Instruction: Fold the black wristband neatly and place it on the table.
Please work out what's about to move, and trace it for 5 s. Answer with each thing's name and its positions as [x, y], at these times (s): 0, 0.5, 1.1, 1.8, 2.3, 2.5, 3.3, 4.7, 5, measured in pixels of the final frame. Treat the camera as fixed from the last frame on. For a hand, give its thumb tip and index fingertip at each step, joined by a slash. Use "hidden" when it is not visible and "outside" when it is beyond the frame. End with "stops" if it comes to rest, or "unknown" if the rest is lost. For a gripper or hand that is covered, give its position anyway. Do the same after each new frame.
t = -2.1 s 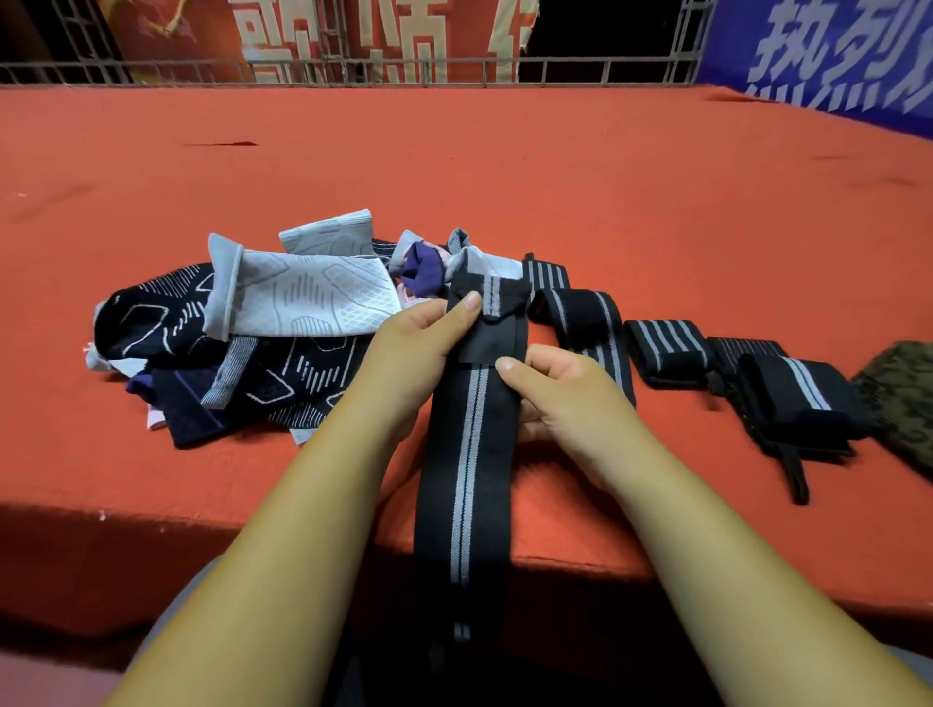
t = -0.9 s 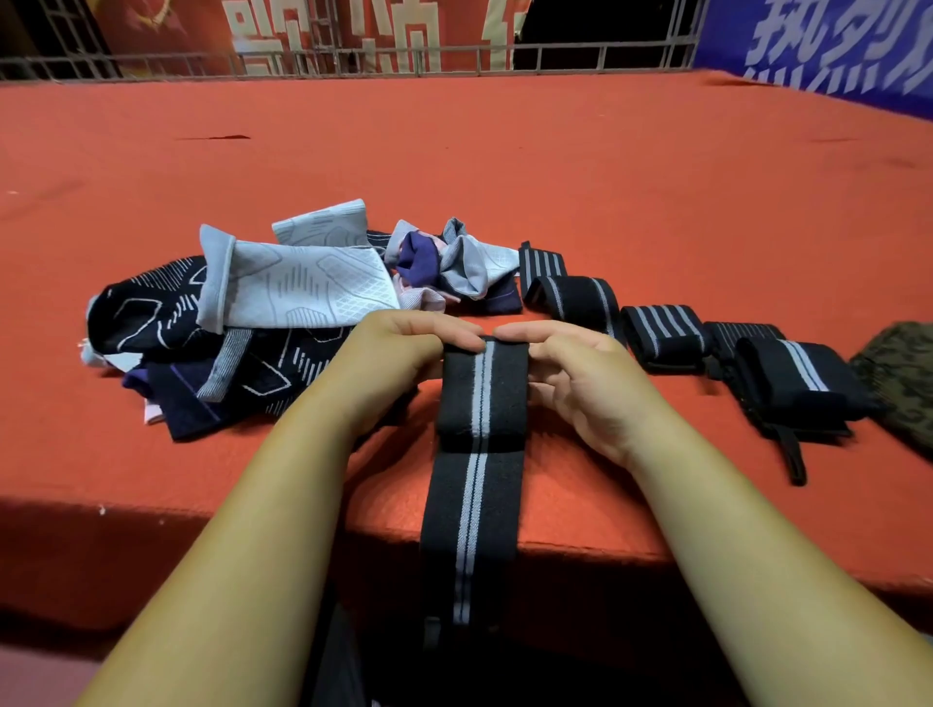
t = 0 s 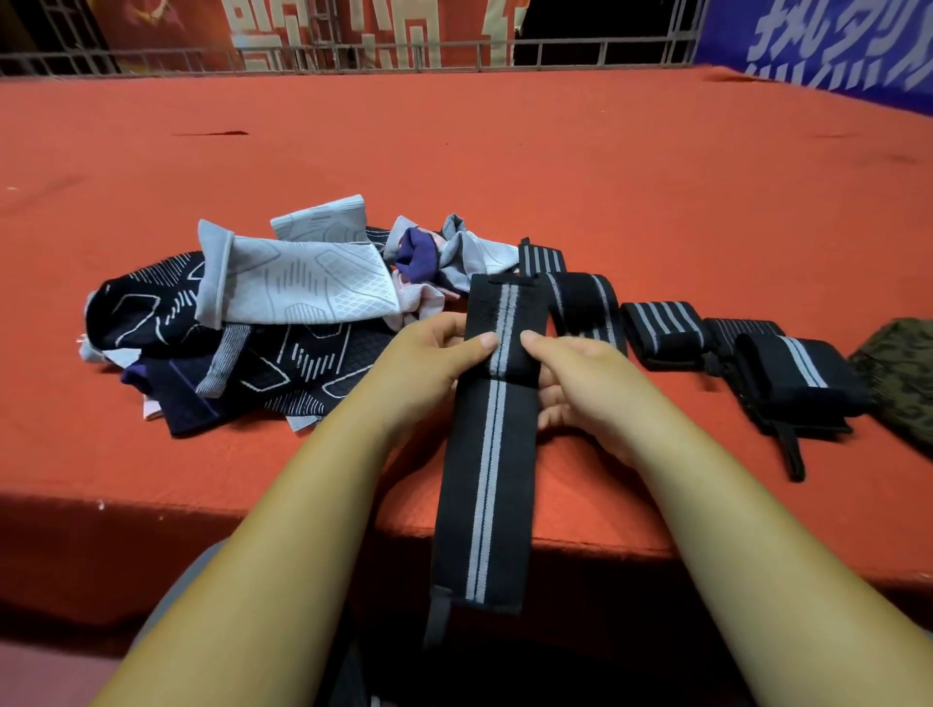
black wristband with two gray center stripes: [496, 401] [500, 380] [509, 397] [525, 342] [537, 353] [554, 351] [688, 375] [781, 291] [763, 312]
left hand: [491, 342]/[499, 339] [481, 348]/[493, 320] [504, 365]/[509, 361] [483, 357]/[503, 321] [509, 334]/[528, 331] [539, 352]/[543, 314] [699, 415]/[697, 368] [776, 308]/[759, 263] [758, 322]/[744, 321]
right hand: [522, 340]/[510, 363] [539, 336]/[512, 321] [531, 341]/[531, 314] [565, 315]/[532, 328] [555, 349]/[535, 332] [577, 352]/[551, 332] [722, 361]/[730, 321] [837, 317]/[821, 275] [822, 343]/[792, 305]

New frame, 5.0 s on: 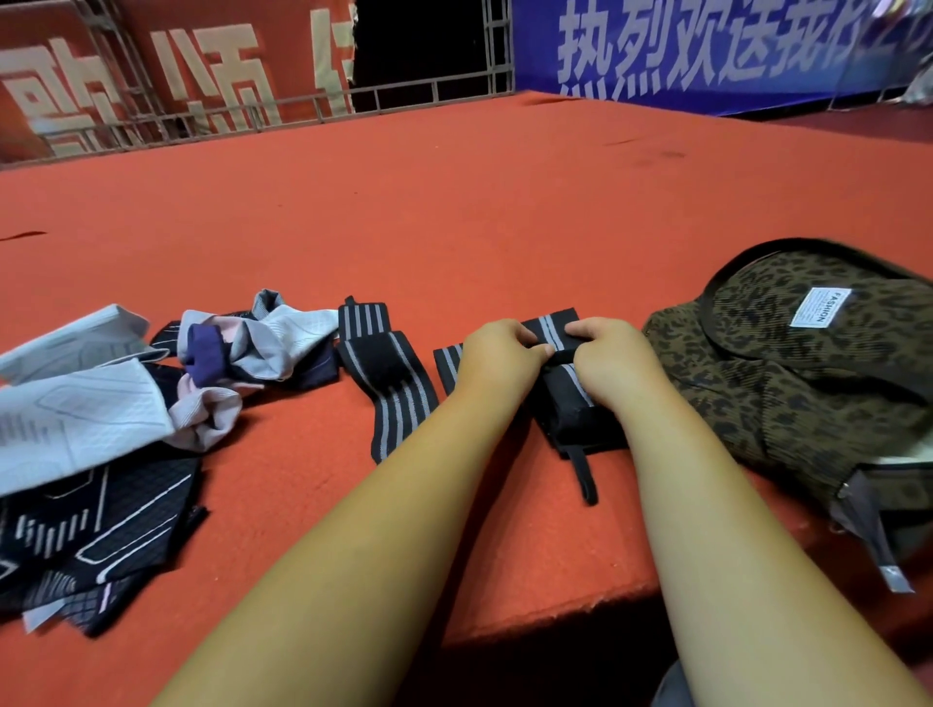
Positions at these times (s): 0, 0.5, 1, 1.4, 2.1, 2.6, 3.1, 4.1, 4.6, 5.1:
black wristband with four gray stripes: [388, 369] [388, 369] [388, 369] [388, 369] [384, 366] [387, 453] [384, 455] [377, 467] [376, 465] [374, 440]
left hand: [548, 345]/[539, 346] [546, 343]/[522, 353] [394, 401]/[434, 377] [384, 480]/[422, 443] [371, 413]/[374, 422] [300, 388]/[316, 373] [293, 389]/[308, 359] [288, 415]/[315, 370] [273, 417]/[307, 370] [308, 409]/[308, 375]
right hand: [598, 354]/[573, 321] [596, 345]/[577, 318] [538, 331]/[500, 315] [459, 382]/[414, 382] [441, 444]/[371, 432] [333, 431]/[307, 449] [359, 407]/[332, 418] [338, 423]/[322, 417] [334, 448]/[314, 415] [345, 428]/[335, 405]

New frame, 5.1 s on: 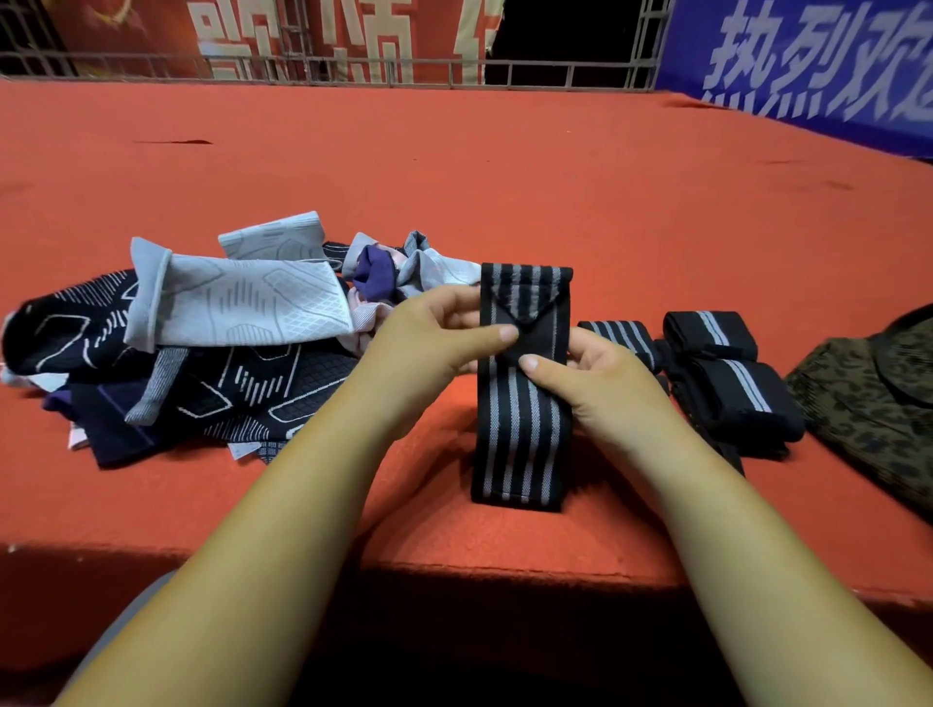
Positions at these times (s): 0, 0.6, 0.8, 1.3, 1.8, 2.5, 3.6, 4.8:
black wristband with four gray stripes: [522, 386] [518, 395] [521, 399] [540, 385] [549, 369] [529, 393] [536, 384] [638, 386]
left hand: [505, 337]/[506, 307] [472, 354]/[501, 338] [472, 360]/[505, 345] [505, 335]/[519, 322] [523, 369]/[536, 354] [500, 348]/[514, 321] [507, 367]/[511, 343] [610, 438]/[622, 372]
right hand: [528, 364]/[518, 342] [563, 348]/[533, 341] [544, 344]/[523, 340] [557, 345]/[551, 310] [560, 339]/[560, 319] [560, 344]/[529, 347] [563, 331]/[533, 353] [644, 387]/[661, 362]

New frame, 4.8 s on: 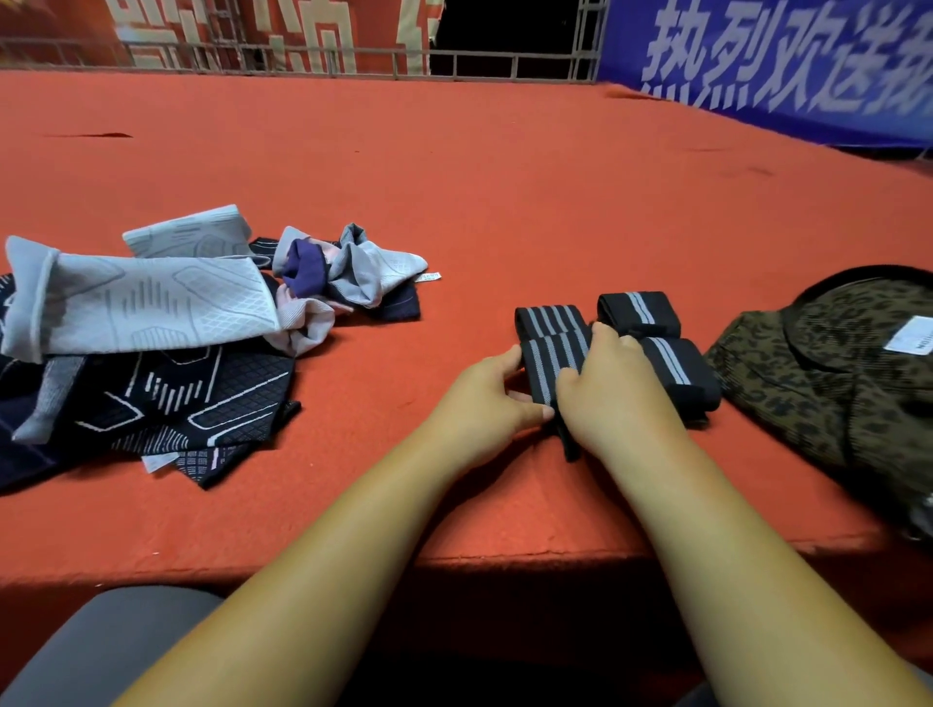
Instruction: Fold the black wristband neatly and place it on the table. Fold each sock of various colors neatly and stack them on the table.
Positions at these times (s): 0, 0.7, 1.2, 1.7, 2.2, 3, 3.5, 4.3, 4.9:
light gray patterned sock: [143, 302] [143, 302] [138, 301] [256, 292] [383, 354] [352, 290] [346, 305] [378, 309] [372, 309]
left hand: [543, 420]/[553, 356] [455, 368]/[464, 357] [268, 372]/[258, 364] [260, 315]/[299, 277] [376, 371]/[382, 336] [334, 306]/[358, 281] [346, 306]/[351, 285] [349, 297]/[360, 283] [352, 293]/[370, 280]
right hand: [573, 369]/[589, 344] [523, 335]/[498, 323] [419, 350]/[385, 343] [321, 358]/[351, 297] [450, 324]/[443, 309] [410, 304]/[429, 299] [404, 340]/[401, 325] [464, 323]/[430, 298] [454, 279]/[455, 314]

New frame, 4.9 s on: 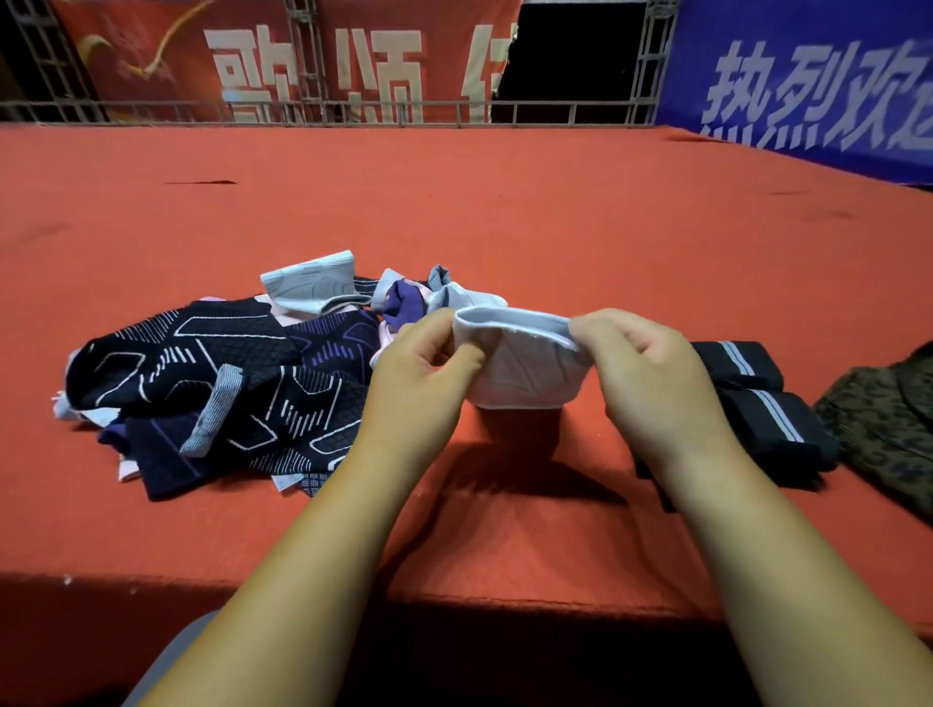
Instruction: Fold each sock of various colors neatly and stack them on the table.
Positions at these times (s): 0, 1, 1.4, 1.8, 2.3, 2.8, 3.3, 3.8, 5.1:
light gray patterned sock: [522, 359] [479, 430] [474, 432] [481, 437] [489, 416] [495, 404] [522, 390] [522, 360] [531, 362]
pink patterned sock: [398, 355] [398, 355] [398, 355] [398, 355] [398, 355] [398, 355] [398, 355] [398, 355] [419, 356]
left hand: [478, 339]/[494, 327] [453, 305]/[470, 341] [434, 305]/[457, 318] [471, 372]/[452, 334] [476, 379]/[479, 350] [478, 366]/[485, 351] [488, 333]/[491, 330] [500, 357]/[506, 349] [413, 353]/[402, 350]
right hand: [581, 331]/[573, 361] [519, 377]/[502, 384] [517, 385]/[501, 358] [527, 400]/[537, 358] [520, 381]/[515, 354] [529, 376]/[526, 363] [555, 344]/[545, 332] [555, 378]/[572, 338] [541, 377]/[520, 372]

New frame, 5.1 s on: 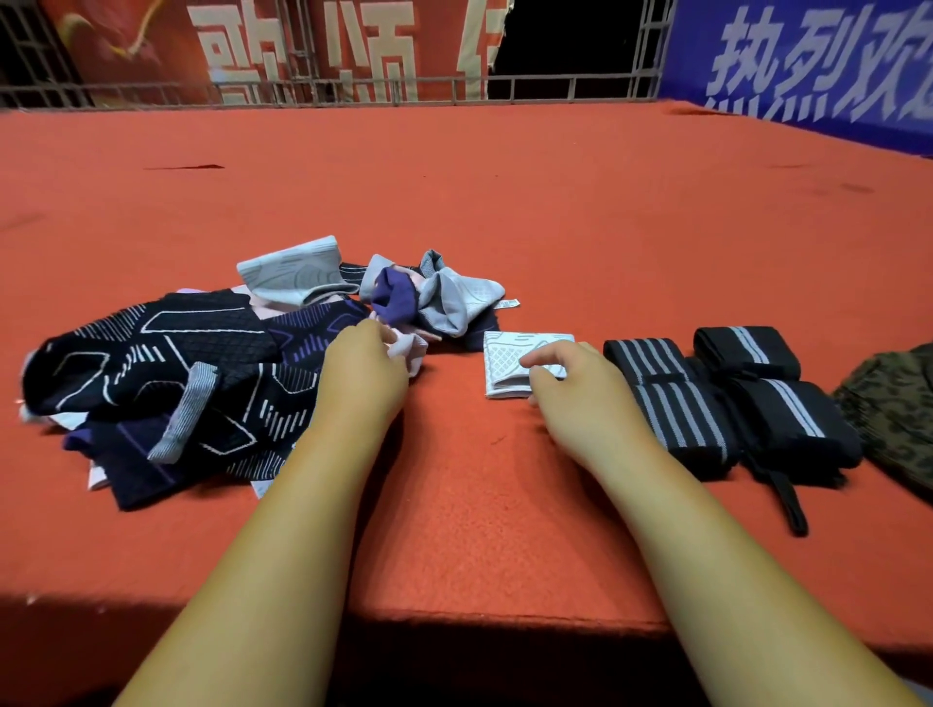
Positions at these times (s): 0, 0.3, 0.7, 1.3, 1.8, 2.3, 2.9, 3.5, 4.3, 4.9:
pink patterned sock: [407, 350] [440, 345] [445, 372] [467, 401] [476, 393] [481, 374] [471, 388] [459, 388] [474, 372] [476, 388]
left hand: [402, 345]/[391, 342] [430, 329]/[440, 314] [458, 313]/[454, 294] [433, 326]/[471, 294] [442, 325]/[485, 275] [472, 334]/[468, 317] [455, 264]/[470, 283] [449, 265]/[469, 291] [457, 311]/[475, 320] [458, 319]/[431, 280]
right hand: [540, 370]/[517, 365] [505, 352]/[491, 352] [487, 353]/[458, 348] [549, 354]/[549, 343] [560, 337]/[539, 320] [562, 307]/[553, 301] [525, 300]/[496, 306] [501, 305]/[477, 301] [508, 342]/[489, 347] [525, 334]/[517, 301]

